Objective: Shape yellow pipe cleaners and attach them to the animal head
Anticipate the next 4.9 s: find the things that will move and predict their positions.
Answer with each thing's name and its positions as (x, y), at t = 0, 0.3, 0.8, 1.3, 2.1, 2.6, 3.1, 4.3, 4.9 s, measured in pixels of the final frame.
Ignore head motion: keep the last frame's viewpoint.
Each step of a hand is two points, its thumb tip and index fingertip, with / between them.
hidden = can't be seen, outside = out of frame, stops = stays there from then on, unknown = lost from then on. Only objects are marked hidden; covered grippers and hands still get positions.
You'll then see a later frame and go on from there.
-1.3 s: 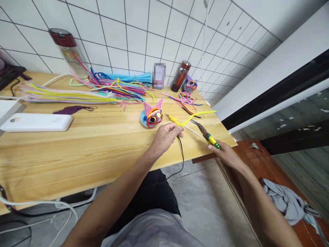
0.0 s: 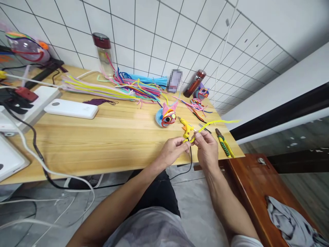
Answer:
long yellow pipe cleaner: (212, 123) (203, 130) (200, 121) (235, 132) (215, 126) stops
short yellow pipe cleaner piece: hidden hidden hidden (193, 146) (191, 142) (198, 141) (192, 147) (169, 141) (190, 172)
left hand: (195, 143)/(188, 151) (195, 140)/(190, 146) (199, 149)/(191, 158) (200, 146)/(194, 156) (195, 146)/(192, 151) (197, 146)/(196, 139) (190, 146)/(189, 145) (168, 143)/(168, 142) (194, 173)/(186, 172)
right hand: (195, 133)/(194, 136) (197, 133)/(194, 137) (195, 136)/(196, 141) (203, 135)/(203, 139) (197, 139)/(193, 136) (200, 136)/(200, 141) (192, 141)/(192, 145) (169, 143)/(169, 145) (192, 170)/(191, 173)

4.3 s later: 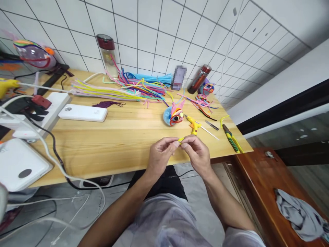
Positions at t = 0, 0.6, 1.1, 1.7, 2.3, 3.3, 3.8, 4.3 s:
short yellow pipe cleaner piece: (181, 140) (204, 169) (193, 157) (183, 141) (181, 135) stops
left hand: (181, 142)/(179, 141) (209, 171)/(199, 170) (198, 158)/(190, 157) (182, 144)/(187, 140) (181, 135)/(179, 142) (182, 137)/(181, 143) stops
right hand: (182, 143)/(181, 144) (205, 167)/(204, 170) (196, 157)/(195, 161) (186, 141)/(185, 143) (184, 138)/(182, 139) (181, 133)/(182, 138) (181, 136)/(181, 134) (182, 137)/(182, 138)

